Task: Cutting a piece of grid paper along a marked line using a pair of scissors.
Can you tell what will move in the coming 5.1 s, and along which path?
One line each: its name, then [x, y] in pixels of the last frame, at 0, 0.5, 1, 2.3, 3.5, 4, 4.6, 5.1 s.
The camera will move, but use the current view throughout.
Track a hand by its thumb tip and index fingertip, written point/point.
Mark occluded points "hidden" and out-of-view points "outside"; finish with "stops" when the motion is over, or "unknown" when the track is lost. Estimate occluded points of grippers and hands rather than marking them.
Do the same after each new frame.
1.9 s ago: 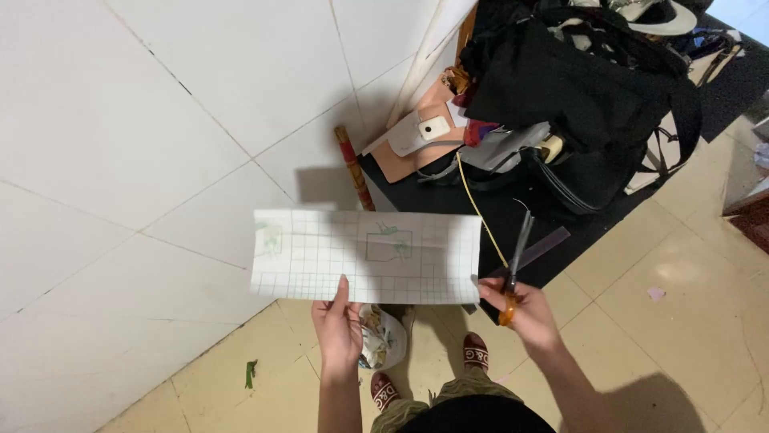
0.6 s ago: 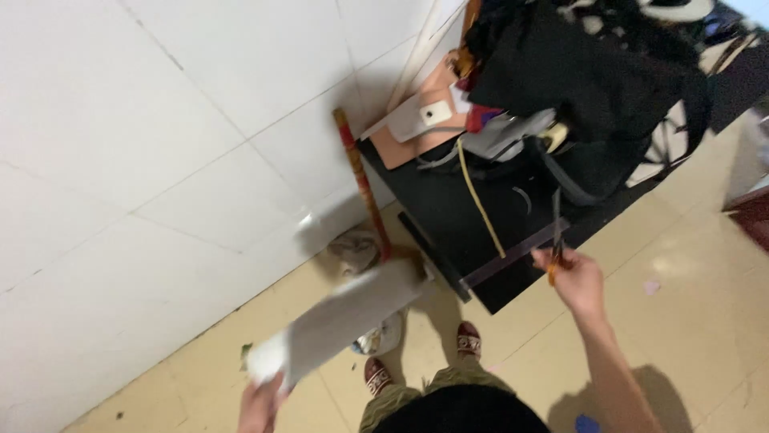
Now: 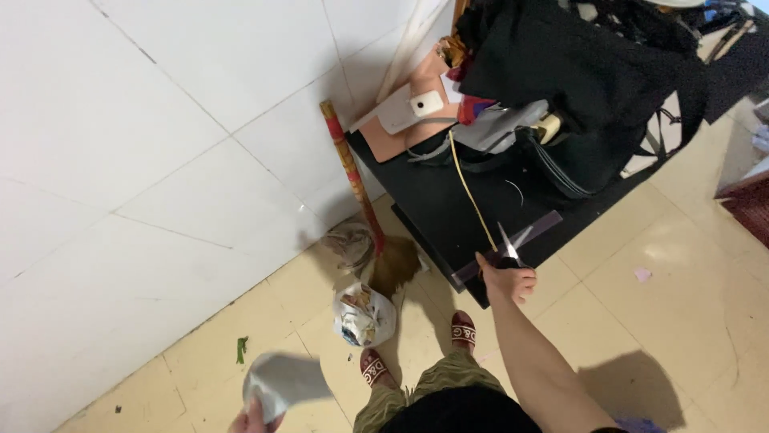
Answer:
white grid paper sheet: [372, 305] [411, 290] [485, 273] [481, 261] [496, 207] [496, 207] [477, 240] [483, 240]
orange-handled scissors: [509, 251] [538, 258] [651, 343] [485, 298] [478, 323] [490, 325] [542, 265] [537, 285]
translucent pink ruler: [508, 245] [576, 233] [751, 309] [494, 250] [494, 208] [494, 208] [474, 239] [471, 238]
right hand: [478, 256]/[530, 279] [519, 266]/[530, 274] [650, 339]/[660, 344] [472, 300]/[478, 307] [460, 323]/[463, 337] [481, 332]/[490, 333] [529, 270]/[537, 277] [521, 281]/[526, 293]

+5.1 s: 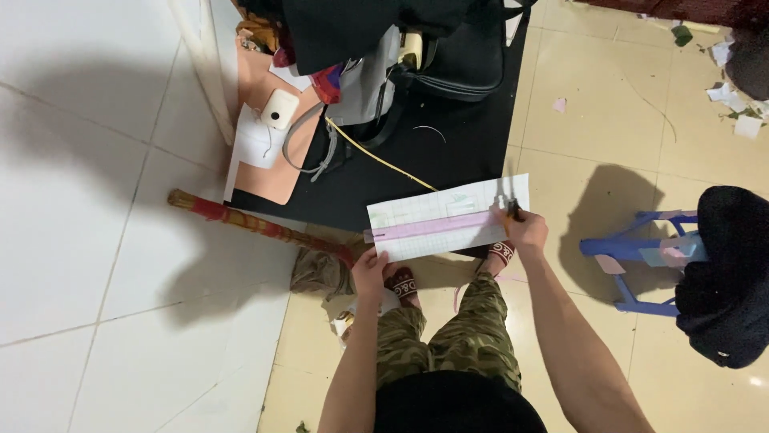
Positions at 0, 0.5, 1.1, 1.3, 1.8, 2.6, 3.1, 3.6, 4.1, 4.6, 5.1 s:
white grid paper sheet: [448, 219] [450, 220] [445, 223] [445, 223] [439, 221] [436, 217] stops
orange-handled scissors: [512, 203] [540, 213] [525, 225] [528, 222] [522, 227] [528, 224] stops
translucent pink ruler: [435, 226] [454, 234] [445, 239] [442, 240] [436, 238] stops
right hand: [497, 212]/[507, 216] [520, 218]/[527, 224] [511, 232]/[520, 231] [520, 232]/[529, 228] [499, 239]/[512, 240] [497, 234]/[514, 243] [494, 236]/[511, 241] [491, 234]/[508, 238] stops

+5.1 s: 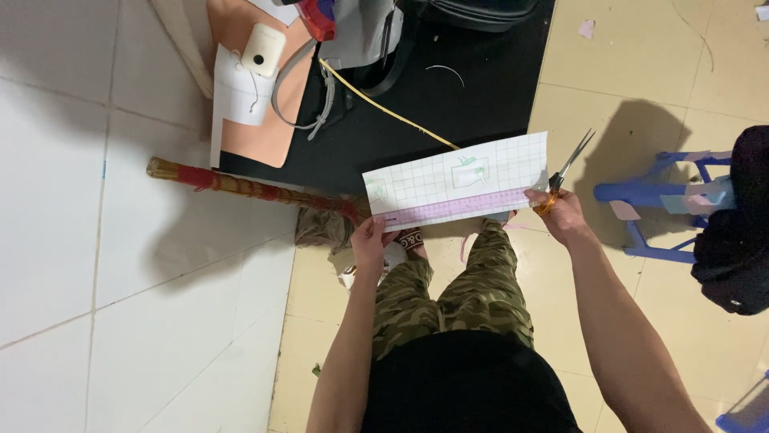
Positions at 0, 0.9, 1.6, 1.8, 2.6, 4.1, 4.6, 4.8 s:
orange-handled scissors: [558, 178] [469, 286] [438, 261] stops
right hand: [512, 191]/[536, 194] [453, 278]/[467, 307] [428, 266]/[439, 295] [430, 265]/[439, 292] [426, 264]/[435, 292] stops

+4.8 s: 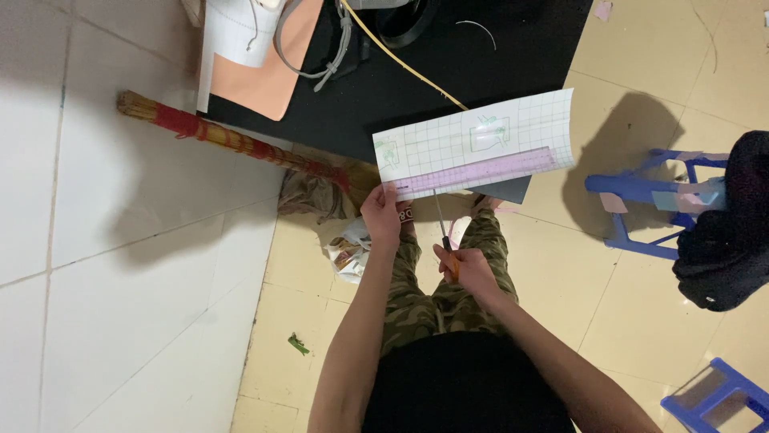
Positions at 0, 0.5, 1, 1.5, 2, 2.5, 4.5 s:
white grid paper sheet: [473, 147] [473, 146] [474, 146] [468, 176] [467, 162] [464, 152] [462, 138]
orange-handled scissors: [446, 239] [447, 241] [467, 265] [578, 214] [584, 179] [564, 168] [474, 146]
translucent pink ruler: [469, 173] [468, 172] [470, 173] [467, 202] [467, 189] [465, 180] [464, 166]
left hand: [390, 186]/[394, 182] [390, 187]/[394, 182] [390, 185]/[394, 183] [387, 206]/[391, 205] [387, 197]/[389, 196] [385, 193]/[383, 192] [389, 182]/[388, 182]
right hand: [433, 246]/[440, 274] [431, 249]/[439, 275] [453, 259]/[454, 290] [553, 202]/[540, 209] [551, 178]/[565, 174] [541, 185]/[558, 174] unknown

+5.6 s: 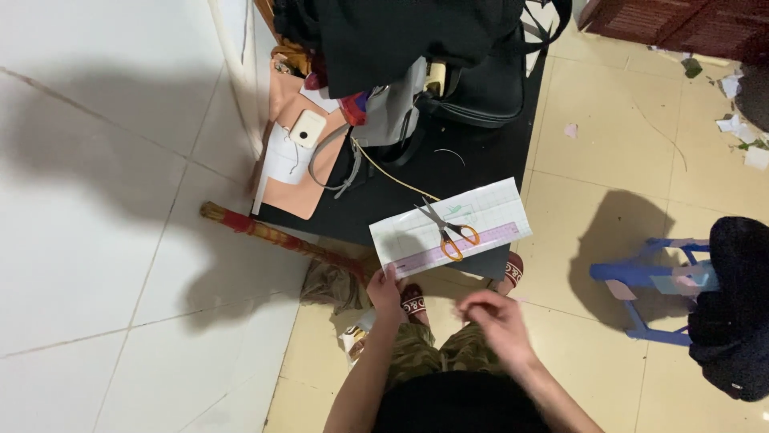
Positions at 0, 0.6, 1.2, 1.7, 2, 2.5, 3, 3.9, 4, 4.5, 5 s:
white grid paper sheet: [451, 230] [445, 238] [441, 235] [443, 237] [443, 240] [455, 249] [454, 263] [462, 267] [458, 269] [448, 238] [464, 246]
orange-handled scissors: [445, 226] [445, 226] [445, 226] [445, 226] [440, 235] [499, 248] [552, 243] [548, 258] [544, 261] [561, 265] [574, 257]
translucent pink ruler: [454, 250] [448, 259] [447, 257] [448, 257] [447, 259] [463, 264] [460, 280] [464, 291] [460, 291] [469, 269] [481, 283]
left hand: [390, 265]/[391, 284] [389, 275]/[392, 276] [386, 275]/[388, 278] [386, 277]/[390, 279] [389, 279]/[393, 294] [416, 293]/[402, 320] [397, 303]/[395, 306] [399, 303]/[393, 309] [399, 302]/[392, 309] [412, 289]/[408, 296] [407, 295]/[395, 307]
right hand: [468, 310]/[458, 307] [539, 324]/[543, 322] [524, 266]/[519, 251] [473, 244]/[475, 257] [450, 253]/[460, 239] [481, 251]/[491, 259] [536, 250]/[542, 258] [534, 270]/[546, 262] [528, 271]/[540, 267] [533, 274]/[540, 276] [548, 261]/[554, 264]

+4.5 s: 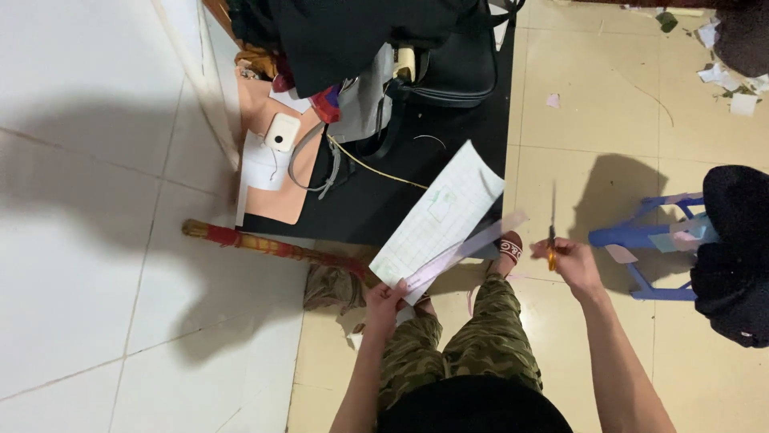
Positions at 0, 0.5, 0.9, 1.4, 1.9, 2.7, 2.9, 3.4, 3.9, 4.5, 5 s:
white grid paper sheet: [437, 223] [455, 228] [405, 202] [429, 212] [435, 206] [432, 206] [432, 204] [426, 203] stops
orange-handled scissors: [552, 235] [564, 225] [578, 236] [577, 268] [588, 281] [587, 272] [586, 267] [581, 261] stops
translucent pink ruler: [463, 251] [475, 264] [481, 258] [486, 274] [494, 281] [500, 278] [499, 275] [491, 272] stops
left hand: [407, 279]/[405, 286] [404, 285]/[393, 298] [398, 275]/[403, 277] [420, 259]/[434, 269] [440, 269]/[440, 274] [437, 268]/[440, 273] [435, 265]/[440, 268] [426, 261]/[429, 267] stops
right hand: [527, 248]/[534, 249] [540, 233]/[546, 235] [550, 246]/[558, 253] [554, 269]/[558, 275] [564, 280]/[569, 280] [568, 276]/[573, 270] [565, 274]/[571, 268] [560, 266]/[565, 264] stops

